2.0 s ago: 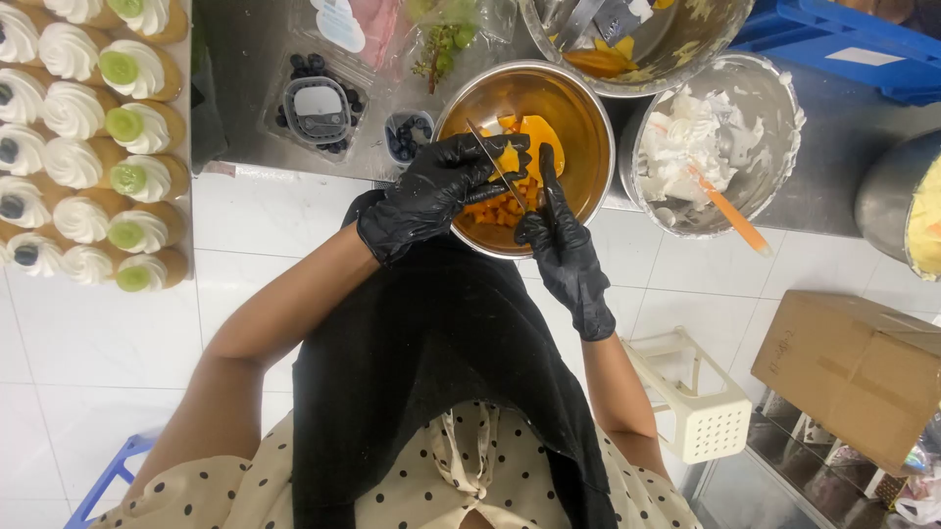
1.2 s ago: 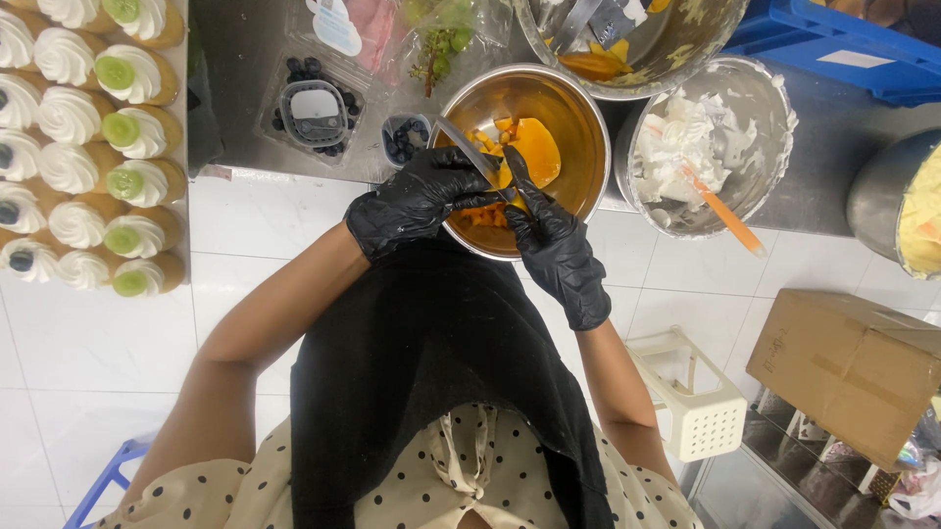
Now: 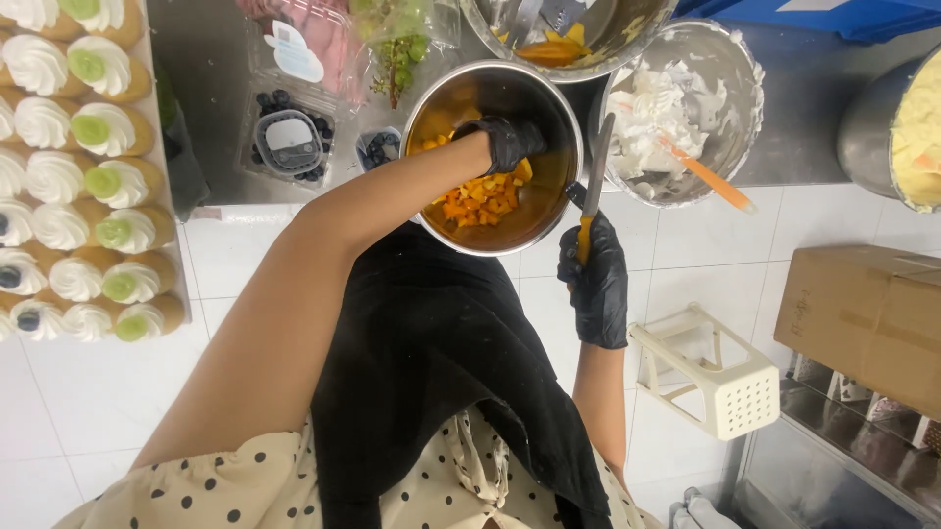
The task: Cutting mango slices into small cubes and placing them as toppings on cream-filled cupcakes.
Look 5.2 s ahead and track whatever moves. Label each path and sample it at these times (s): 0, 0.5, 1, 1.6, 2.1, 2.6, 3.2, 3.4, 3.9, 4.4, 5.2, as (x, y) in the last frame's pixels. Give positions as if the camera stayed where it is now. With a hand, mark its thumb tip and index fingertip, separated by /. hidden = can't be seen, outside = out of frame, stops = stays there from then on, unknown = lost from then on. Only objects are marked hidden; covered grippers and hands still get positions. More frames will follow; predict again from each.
yellow-handled knife: (594, 188) (596, 193) (511, 228) (501, 154) (501, 164) (503, 215) (513, 214) (501, 175) (509, 166) (533, 188) (479, 219)
large mango slice: (520, 169) (545, 148) (499, 159) (501, 203) (491, 191) (480, 166) (497, 188) (504, 203) (505, 200) (472, 184) (453, 167)
left hand: (532, 162)/(542, 151) (544, 159)/(563, 124) (480, 118)/(492, 111) (482, 157)/(517, 151) (478, 152)/(494, 141) (470, 119)/(495, 112) (485, 131)/(525, 128) (478, 152)/(524, 139) (480, 159)/(520, 147) (454, 144)/(479, 127) (422, 131)/(465, 115)
right hand: (602, 221)/(580, 199) (593, 236)/(578, 206) (518, 277)/(516, 251) (518, 223)/(520, 200) (518, 201)/(509, 201) (512, 269)/(511, 242) (518, 256)/(520, 231) (526, 248)/(528, 222) (517, 239)/(514, 220) (612, 311)/(614, 295) (493, 287)/(492, 264)

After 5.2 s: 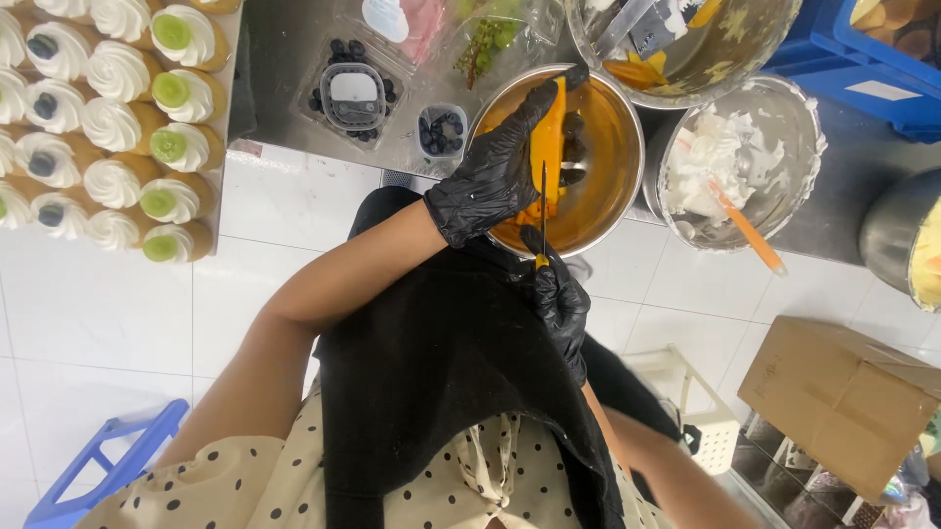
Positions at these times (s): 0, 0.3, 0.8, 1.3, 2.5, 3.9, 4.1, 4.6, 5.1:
yellow-handled knife: (543, 206) (547, 221) (550, 212) (551, 166) (599, 190) (575, 166) (569, 178) (552, 168) (545, 175)
large mango slice: (547, 147) (543, 156) (552, 179) (554, 200) (553, 171) (530, 198) (521, 189) (527, 201) (520, 202)
left hand: (538, 102)/(574, 98) (533, 94)/(574, 106) (556, 114)/(583, 138) (546, 137)/(584, 158) (555, 151)/(570, 133) (543, 182)/(567, 162) (538, 173)/(557, 149) (546, 183)/(564, 164) (541, 180)/(556, 164)
right hand: (543, 276)/(545, 253) (546, 272)/(546, 246) (552, 255)/(556, 232) (555, 239)/(558, 218) (601, 232)/(610, 192) (577, 212)/(593, 167) (576, 227)/(587, 184) (564, 225)/(577, 189) (559, 228)/(575, 188)

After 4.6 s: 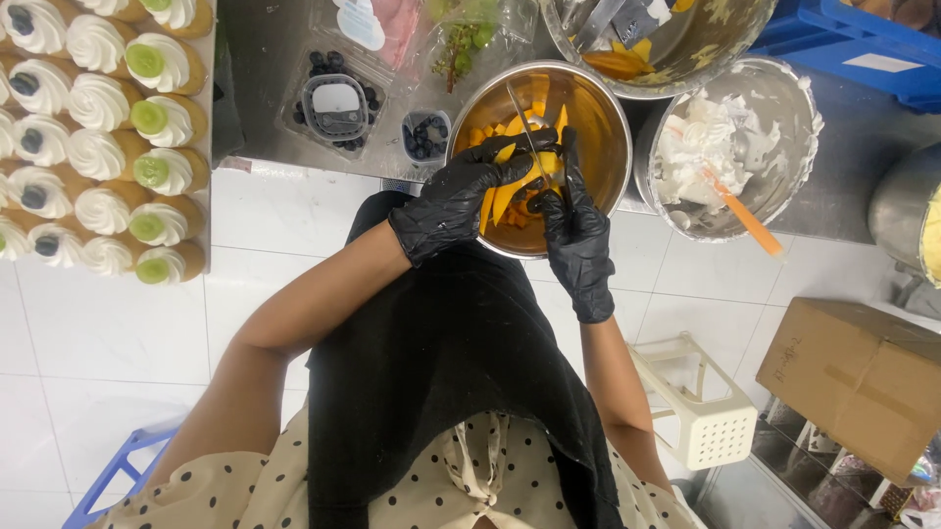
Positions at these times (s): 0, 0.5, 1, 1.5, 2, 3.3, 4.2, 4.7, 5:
yellow-handled knife: (532, 147) (525, 156) (521, 167) (524, 150) (510, 155) (526, 152) (505, 156) (501, 159) (511, 157)
large mango slice: (507, 187) (500, 189) (492, 180) (494, 187) (494, 194) (479, 194) (475, 171) (488, 185) (482, 176)
left hand: (524, 167)/(543, 143) (519, 164)/(534, 144) (504, 161)/(529, 146) (503, 176)/(527, 148) (507, 173)/(523, 151) (506, 168)/(521, 148) (479, 147)/(509, 139) (499, 162)/(527, 138) (489, 142)/(517, 124)
right hand: (550, 206)/(561, 167) (545, 210)/(558, 166) (544, 216)/(548, 161) (542, 210)/(551, 165) (534, 209)/(546, 166) (541, 213)/(549, 165) (535, 202)/(533, 156) (527, 207)/(538, 163) (535, 207)/(548, 158)

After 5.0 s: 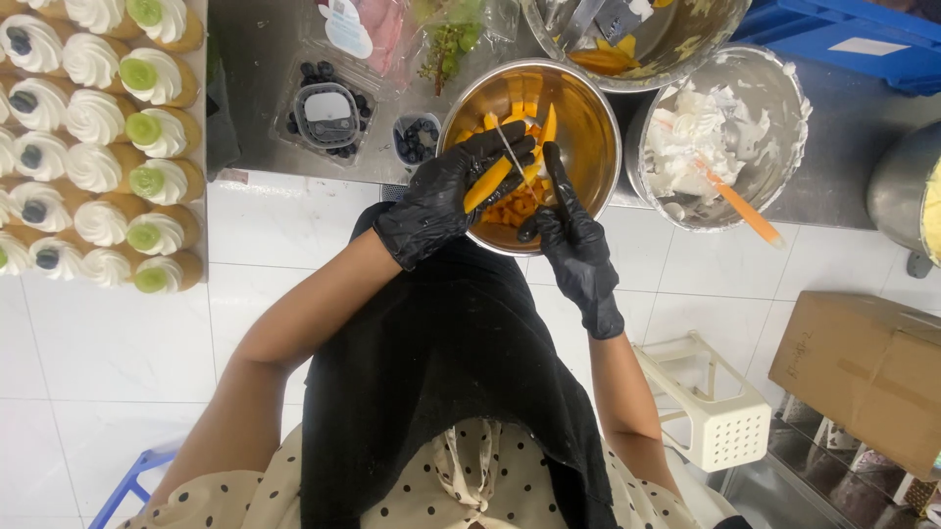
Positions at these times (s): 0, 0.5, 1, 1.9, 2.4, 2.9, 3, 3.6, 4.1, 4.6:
yellow-handled knife: (518, 165) (502, 159) (520, 146) (535, 132) (523, 166) (515, 164) (512, 163) (503, 156) (525, 144) (627, 156)
large mango slice: (488, 184) (491, 183) (506, 180) (530, 184) (533, 168) (516, 156) (517, 164) (506, 160) hidden hidden
left hand: (495, 150)/(522, 132) (457, 111)/(518, 120) (465, 128)/(510, 130) (521, 191)/(535, 162) (516, 174)/(532, 149) (506, 159)/(524, 131) (508, 162)/(527, 129) (491, 164)/(519, 111) (507, 169)/(525, 114) (562, 114)/(564, 110)
right hand: (542, 214)/(554, 164) (523, 209)/(536, 169) (537, 201)/(545, 173) (543, 197)/(554, 157) (552, 212)/(557, 168) (559, 205)/(557, 173) (552, 205)/(550, 175) (534, 214)/(544, 169) (544, 201)/(545, 171) (633, 189)/(611, 173)

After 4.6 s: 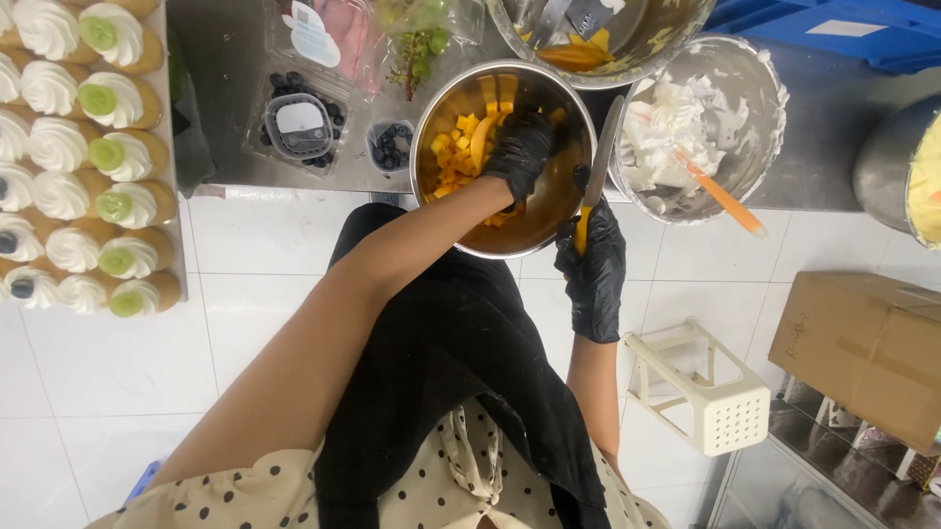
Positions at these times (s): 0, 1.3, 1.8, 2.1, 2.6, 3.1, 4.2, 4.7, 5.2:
yellow-handled knife: (595, 176) (540, 170) (544, 199) (538, 190) (523, 199) (524, 189) (516, 187) (511, 192) (518, 193)
thin mango strip: hidden (492, 194) (511, 181) (518, 193) (514, 182) (486, 179) (511, 193) (490, 179) (502, 184)
left hand: (543, 135)/(546, 131) (512, 187)/(519, 167) (513, 186)/(532, 168) (513, 194)/(530, 181) (506, 191)/(522, 175) (492, 184)/(511, 172) (509, 191)/(534, 176) (496, 179)/(522, 158) (503, 187)/(534, 168)
right hand: (602, 208)/(582, 193) (561, 226)/(557, 197) (559, 237)/(558, 198) (553, 232)/(553, 189) (540, 234)/(542, 192) (542, 233)/(546, 189) (537, 226)/(556, 177) (539, 235)/(542, 192) (534, 228)/(552, 181)

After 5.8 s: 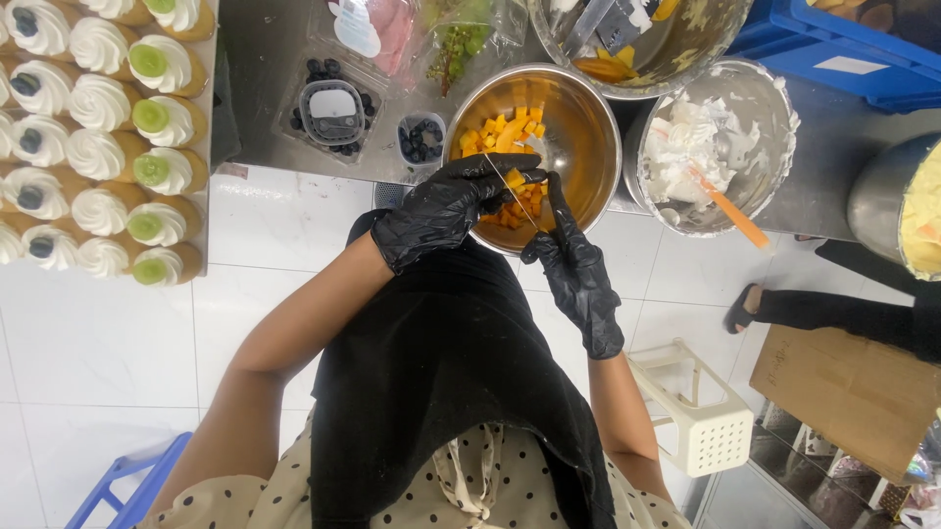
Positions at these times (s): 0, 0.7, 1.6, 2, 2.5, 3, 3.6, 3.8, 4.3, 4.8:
yellow-handled knife: (515, 195) (529, 181) (596, 166) (585, 164) (580, 188) (550, 197) (530, 190) (526, 183) (523, 186) (516, 177)
thin mango strip: (513, 179) (538, 184) hidden hidden hidden hidden hidden hidden hidden hidden
thin mango strip: (509, 135) (509, 135) hidden hidden (556, 161) (534, 203) (512, 198) (501, 176) (498, 183) (514, 171)
left hand: (508, 184)/(533, 165) (520, 188)/(537, 170) (502, 132)/(498, 127) (526, 121)/(522, 107) (541, 166)/(558, 154) (531, 206)/(546, 189) (519, 188)/(532, 179) (505, 173)/(514, 166) (503, 174)/(515, 166) (511, 181)/(520, 166)
right hand: (535, 238)/(555, 182) (539, 225)/(561, 183) (593, 203)/(585, 181) (587, 200)/(575, 182) (585, 227)/(595, 188) (566, 244)/(572, 200) (542, 232)/(552, 186) (543, 230)/(556, 181) (534, 224)/(548, 180) (537, 223)/(545, 184)

